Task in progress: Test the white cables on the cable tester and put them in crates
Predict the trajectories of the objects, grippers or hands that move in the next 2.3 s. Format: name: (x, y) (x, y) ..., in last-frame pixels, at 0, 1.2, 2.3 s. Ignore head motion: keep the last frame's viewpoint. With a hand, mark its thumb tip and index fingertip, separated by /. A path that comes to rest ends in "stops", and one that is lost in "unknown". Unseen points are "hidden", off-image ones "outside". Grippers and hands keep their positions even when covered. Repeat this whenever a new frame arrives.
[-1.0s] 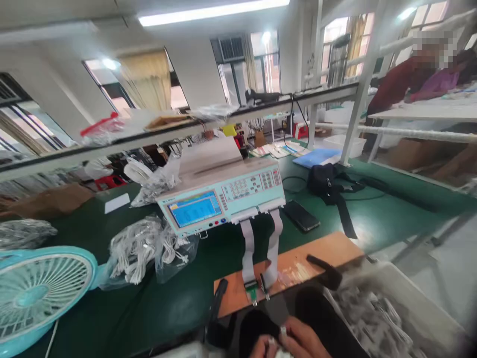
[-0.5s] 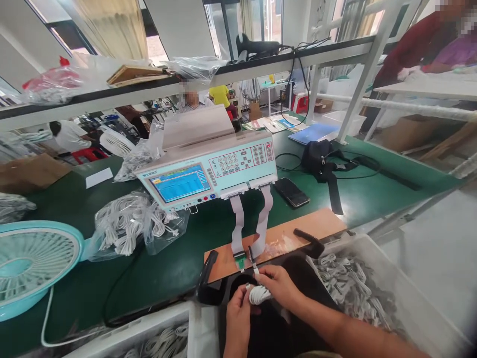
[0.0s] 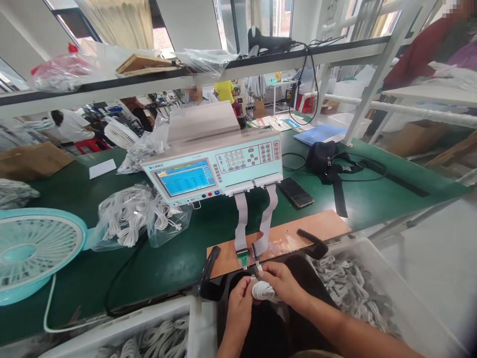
left hand: (257, 278)/(263, 281) (247, 272)/(253, 280) (247, 272)/(253, 277)

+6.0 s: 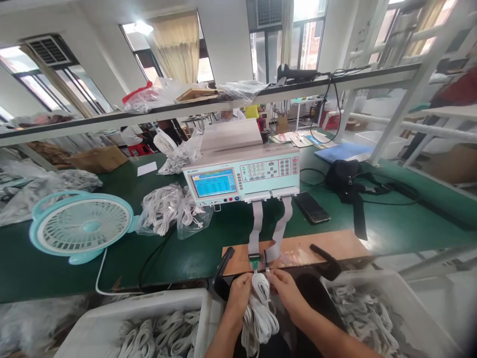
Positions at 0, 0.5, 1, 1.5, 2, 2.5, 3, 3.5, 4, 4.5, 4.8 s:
coiled white cable: (262, 288) (346, 334) hidden hidden hidden hidden hidden hidden hidden hidden hidden
coiled white cable: (264, 318) (269, 339) outside (283, 345) (271, 299) (270, 296) (270, 296) (268, 294) (266, 292) hidden hidden
coiled white cable: (250, 332) outside outside outside (267, 344) (250, 330) (262, 323) (257, 315) (259, 313) (268, 348) (293, 340)
left hand: (257, 273)/(260, 282) (259, 286)/(263, 304) (299, 320)/(297, 335) (282, 332)/(277, 337) (266, 284)/(266, 291) (259, 283)/(260, 297) (257, 275)/(261, 289) (259, 271)/(262, 281) (259, 269)/(261, 281) (253, 280)/(262, 295) (272, 275)/(279, 283)
right hand: (266, 271)/(270, 284) (330, 310)/(335, 317) outside (280, 313)/(280, 326) (271, 276)/(268, 287) (266, 272)/(264, 281) (266, 271)/(267, 287) stops

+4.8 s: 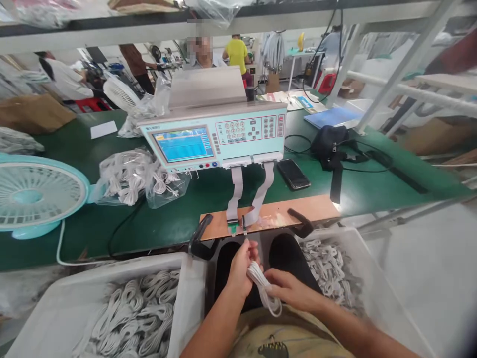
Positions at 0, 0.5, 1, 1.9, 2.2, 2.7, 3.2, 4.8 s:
coiled white cable: (265, 288) (277, 273) (257, 284) (250, 259) (249, 258) (247, 256) stops
left hand: (250, 239)/(256, 245) (276, 306)/(280, 294) (253, 265)/(256, 275) (241, 259)/(242, 247) (240, 246)/(242, 252) (236, 240)/(239, 249) (236, 241)/(239, 249) outside
right hand: (267, 291)/(263, 288) (276, 257)/(268, 272) (262, 282)/(255, 276) (244, 240)/(249, 252) (242, 240)/(243, 248) (242, 236)/(239, 244) (242, 236)/(241, 245) (240, 241)/(241, 238)

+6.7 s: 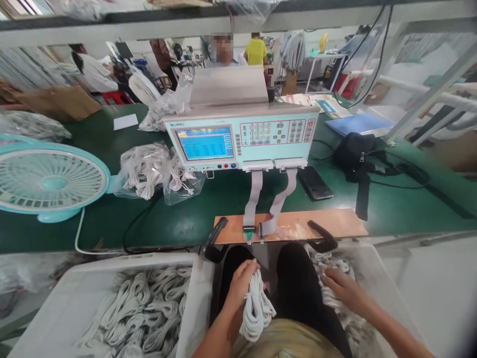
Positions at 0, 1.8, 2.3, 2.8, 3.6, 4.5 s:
coiled white cable: (260, 303) (287, 273) (277, 272) (271, 276) (263, 264) (262, 261)
coiled white cable: (250, 316) hidden hidden (255, 303) (249, 291) (240, 290)
left hand: (257, 257)/(259, 268) (268, 272)/(269, 265) unknown
right hand: (318, 272)/(323, 281) (295, 280)/(283, 263) (281, 283)/(275, 265) (274, 265)/(272, 269) (265, 249)/(264, 258) (260, 244)/(259, 255)

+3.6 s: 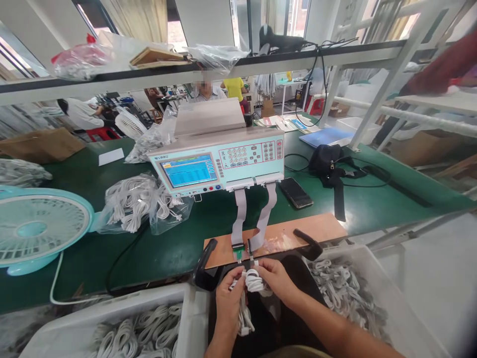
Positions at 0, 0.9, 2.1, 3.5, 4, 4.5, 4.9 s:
coiled white cable: (244, 314) (234, 315) (240, 310) (272, 301) (269, 309) (266, 317) (256, 306)
left hand: (246, 274)/(243, 269) (242, 271)/(247, 282) (241, 261)/(243, 273) (270, 294)/(266, 282) unknown
right hand: (254, 266)/(255, 276) (248, 261)/(250, 273) (247, 265)/(246, 271) (277, 297)/(273, 306) unknown

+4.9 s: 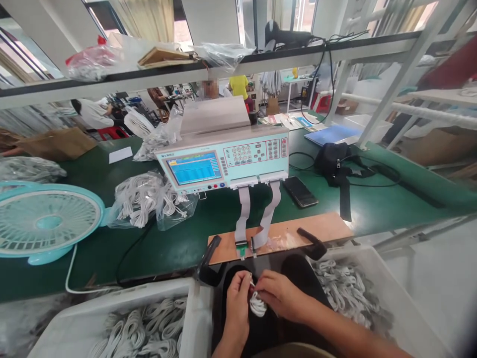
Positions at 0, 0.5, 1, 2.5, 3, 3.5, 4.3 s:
coiled white cable: (258, 303) (255, 281) (255, 284) hidden (251, 281) (250, 282) (315, 296)
bunch of coiled white cable: hidden hidden hidden outside outside (209, 317) (252, 322)
left hand: (251, 274)/(251, 279) (248, 269)/(249, 267) (245, 266)/(250, 274) outside unknown
right hand: (260, 290)/(254, 294) (256, 261)/(258, 270) (254, 258)/(257, 268) unknown

